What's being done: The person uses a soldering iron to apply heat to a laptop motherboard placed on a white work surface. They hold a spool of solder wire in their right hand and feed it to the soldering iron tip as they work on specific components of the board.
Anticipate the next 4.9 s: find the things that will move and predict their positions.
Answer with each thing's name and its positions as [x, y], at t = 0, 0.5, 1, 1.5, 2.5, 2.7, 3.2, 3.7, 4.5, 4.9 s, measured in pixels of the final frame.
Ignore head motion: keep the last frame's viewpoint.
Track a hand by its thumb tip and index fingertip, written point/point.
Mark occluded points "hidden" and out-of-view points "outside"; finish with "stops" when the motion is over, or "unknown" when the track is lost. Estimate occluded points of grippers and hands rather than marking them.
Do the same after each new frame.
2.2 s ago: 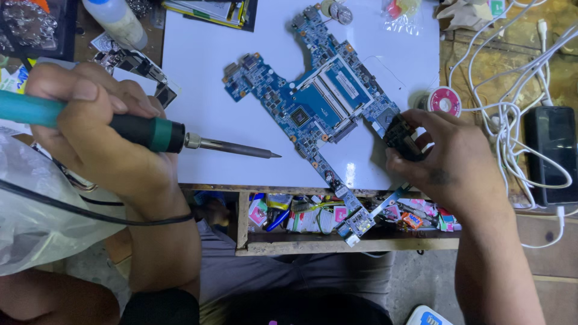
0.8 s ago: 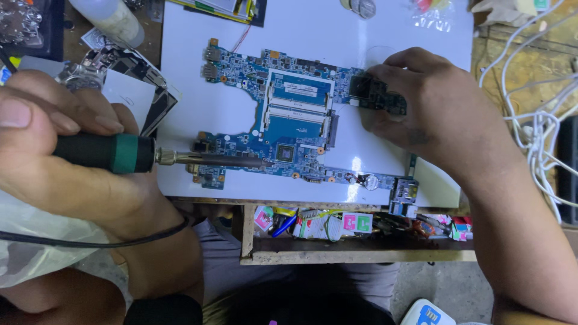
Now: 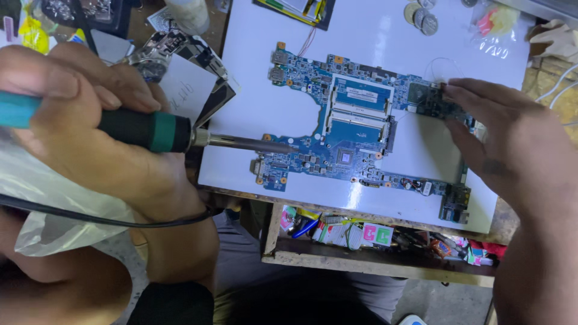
teal and black soldering iron: [164, 132] [167, 134] [175, 135] [179, 121] [149, 142] [145, 144] [140, 150] [124, 144] [268, 160] [282, 161]
blue laptop motherboard: [358, 119] [346, 112] stops
left hand: [70, 71]/[98, 106] [71, 84]/[98, 111] [74, 82]/[101, 104] [95, 74]/[119, 104] [65, 123]/[108, 129] [63, 133]/[108, 132] [82, 148]/[120, 128] [101, 136]/[120, 116] [202, 140]/[230, 136] [216, 157]/[248, 144]
right hand: [450, 127]/[452, 88] [520, 111]/[537, 91] [552, 130]/[534, 125] [534, 133]/[505, 129] [500, 127]/[499, 126] [509, 125]/[515, 123] [431, 139]/[425, 105] [423, 127]/[421, 113] [421, 131]/[419, 107] [422, 126]/[428, 110]

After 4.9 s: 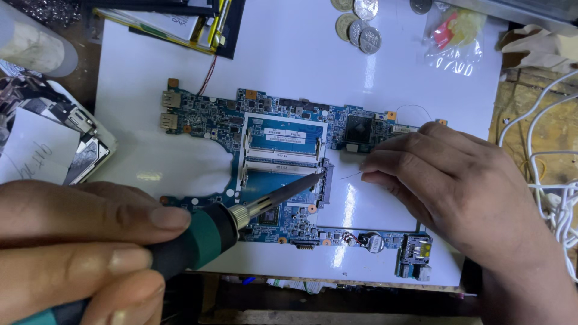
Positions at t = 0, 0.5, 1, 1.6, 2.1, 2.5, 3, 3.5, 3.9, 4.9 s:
teal and black soldering iron: [204, 237] [212, 241] [216, 235] [214, 237] [218, 235] [214, 239] [208, 241] [214, 246] stops
thin strand of solder wire: [354, 175] [358, 176] [352, 161] [363, 151] [359, 157] [365, 147] [354, 168] [347, 169] [342, 166] [341, 166]
left hand: [109, 252]/[153, 228] [139, 262]/[156, 224] [153, 258]/[166, 221] [165, 262]/[154, 226] [171, 261]/[160, 228] [176, 258]/[163, 243] [171, 235]/[119, 303] [180, 237]/[133, 313] [182, 237]/[142, 313] [187, 233]/[139, 312]
right hand: [374, 182]/[380, 164] [375, 178]/[377, 163] [381, 171]/[369, 152] [383, 158]/[379, 142] [379, 162]/[379, 149] [390, 157]/[384, 139] [366, 169]/[379, 168] [361, 176]/[370, 169] [364, 175]/[358, 155] [369, 179]/[356, 154]

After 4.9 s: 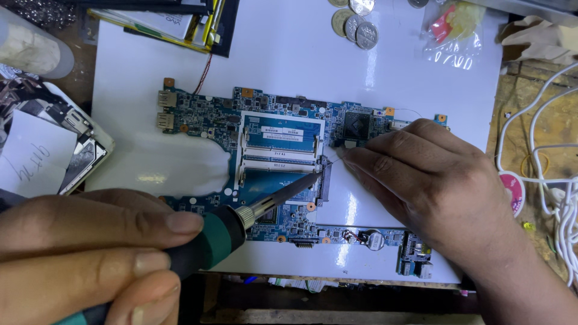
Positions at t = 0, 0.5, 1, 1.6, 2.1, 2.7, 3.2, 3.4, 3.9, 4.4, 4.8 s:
teal and black soldering iron: [214, 237] [215, 237] [215, 233] [213, 235] [218, 239] [218, 236] [219, 236] [218, 236] [218, 245] [216, 252] [214, 253]
thin strand of solder wire: [335, 160] [337, 160] [336, 159] [352, 156] [360, 152] stops
left hand: [185, 229]/[139, 304] [159, 249]/[166, 275] [144, 249]/[181, 244] [146, 251]/[181, 246] [152, 265]/[160, 221] [181, 256]/[153, 239] [176, 257]/[161, 234] [179, 253]/[160, 240] [181, 261]/[163, 236] [147, 284]/[188, 249] [156, 282]/[194, 245]
right hand: [363, 172]/[350, 147] [365, 170]/[350, 145] [366, 170]/[347, 142] [365, 157]/[370, 150] [372, 156]/[379, 146] [361, 157]/[376, 145] stops

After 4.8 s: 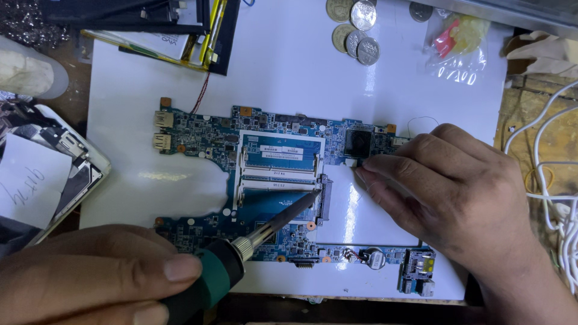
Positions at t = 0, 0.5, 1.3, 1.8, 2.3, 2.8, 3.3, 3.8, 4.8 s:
left hand: [153, 306]/[192, 267] [150, 310]/[187, 266] [143, 312]/[178, 264] [139, 310]/[175, 264] [141, 304]/[174, 260] [144, 311]/[175, 263] [138, 314]/[173, 268] [137, 314]/[172, 264] [141, 323]/[169, 260]

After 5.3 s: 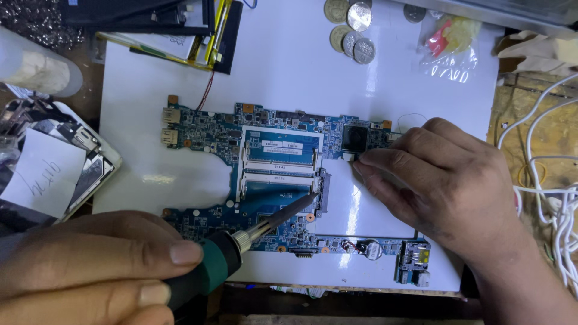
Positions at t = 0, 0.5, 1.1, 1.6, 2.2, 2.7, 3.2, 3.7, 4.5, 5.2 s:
teal and black soldering iron: [212, 262] [212, 262] [210, 259] [220, 256] [220, 260] [219, 260] [219, 271] [221, 267] [216, 268] [213, 267]
thin strand of solder wire: [353, 162] [351, 162] [351, 161] [352, 161] [351, 161] [353, 160] [336, 182] stops
left hand: [161, 292]/[161, 243] [170, 289]/[166, 242] [170, 287]/[168, 238] [191, 284]/[166, 263] [174, 288]/[178, 250] [160, 301]/[181, 252] [169, 297]/[199, 264] [170, 299]/[200, 258] [166, 296]/[198, 257] [160, 296]/[195, 258]
right hand: [361, 168]/[368, 161] [358, 168]/[366, 159] [358, 167]/[366, 159] [360, 167]/[366, 160] [360, 166]/[365, 160] [362, 165]/[369, 160] [348, 186]/[365, 178] [347, 191]/[360, 174] stops

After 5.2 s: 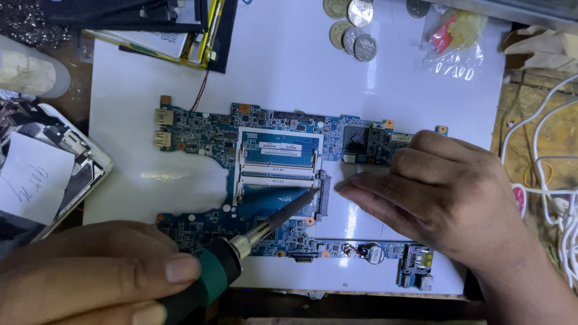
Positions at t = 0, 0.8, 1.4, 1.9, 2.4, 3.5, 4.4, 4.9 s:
teal and black soldering iron: [210, 272] [209, 274] [211, 282] [214, 278] [215, 281] [218, 286] [213, 288] [164, 301]
thin strand of solder wire: [333, 187] [334, 185] [337, 174] [337, 173] [335, 173] [336, 177] stops
left hand: [157, 302]/[191, 263] [159, 302]/[188, 263] [165, 317]/[186, 263] [166, 317]/[190, 263] [168, 318]/[191, 262] outside/[205, 277] [165, 324]/[202, 283] outside/[202, 285]
right hand: [347, 192]/[358, 176] [348, 189]/[363, 179] [354, 181]/[368, 173] stops

